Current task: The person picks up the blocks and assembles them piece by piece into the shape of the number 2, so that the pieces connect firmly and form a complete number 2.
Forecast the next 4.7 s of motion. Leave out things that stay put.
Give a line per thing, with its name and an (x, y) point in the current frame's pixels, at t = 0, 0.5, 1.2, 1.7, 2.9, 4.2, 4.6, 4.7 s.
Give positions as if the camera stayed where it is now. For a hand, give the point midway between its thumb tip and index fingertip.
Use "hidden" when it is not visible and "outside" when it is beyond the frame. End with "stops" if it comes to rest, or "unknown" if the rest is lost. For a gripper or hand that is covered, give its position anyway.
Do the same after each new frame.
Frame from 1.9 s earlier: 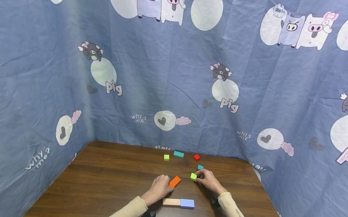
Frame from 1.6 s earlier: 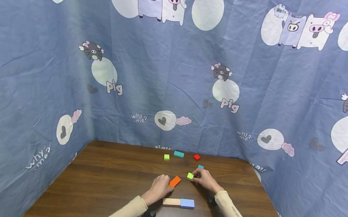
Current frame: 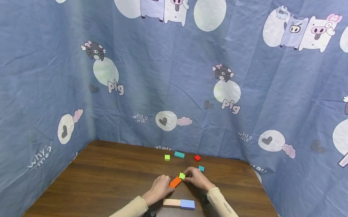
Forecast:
right hand: (179, 176) (179, 176) (179, 176) (182, 175) (200, 169) (198, 169) stops

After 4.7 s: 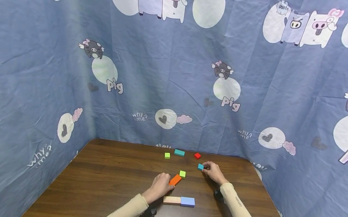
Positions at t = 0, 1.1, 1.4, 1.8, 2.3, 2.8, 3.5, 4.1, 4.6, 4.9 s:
small teal square block: (201, 166) (200, 166) (200, 166) (196, 166) (191, 167) (189, 167) (186, 167) (184, 167) stops
right hand: (197, 167) (196, 167) (196, 168) (192, 167) (188, 167) (185, 167) (182, 166) (181, 166) stops

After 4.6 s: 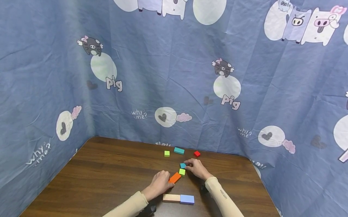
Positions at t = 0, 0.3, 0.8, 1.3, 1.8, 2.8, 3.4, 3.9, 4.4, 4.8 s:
right hand: (179, 165) (179, 165) (179, 165) (180, 165) (181, 165) (192, 160) (197, 156) (195, 154) stops

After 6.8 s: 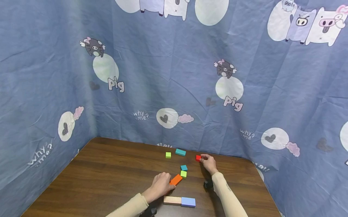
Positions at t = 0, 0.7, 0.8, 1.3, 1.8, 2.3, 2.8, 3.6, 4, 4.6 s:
small red square block: (198, 158) (197, 158) (196, 158) (192, 159) (188, 160) (184, 160) (183, 161) stops
right hand: (195, 157) (194, 157) (194, 157) (190, 158) (185, 159) (182, 159) stops

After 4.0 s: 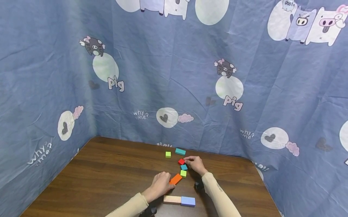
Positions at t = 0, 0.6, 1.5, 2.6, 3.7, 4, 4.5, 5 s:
small lime green square block: (168, 154) (168, 154) (168, 154) (168, 154) (167, 149) stops
left hand: (168, 184) (167, 184) (167, 184) (164, 168) (168, 153) (169, 151) (172, 150) (173, 150)

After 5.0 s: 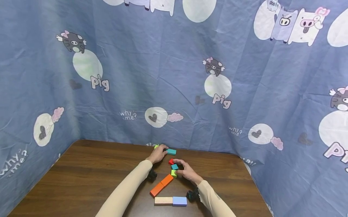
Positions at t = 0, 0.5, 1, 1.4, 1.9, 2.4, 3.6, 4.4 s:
long teal rectangular block: (171, 152) (172, 154) (169, 153) (166, 155) (161, 157) (161, 158) (163, 159) (164, 159)
left hand: (163, 150) (164, 153) (162, 153) (160, 154) (154, 156) stops

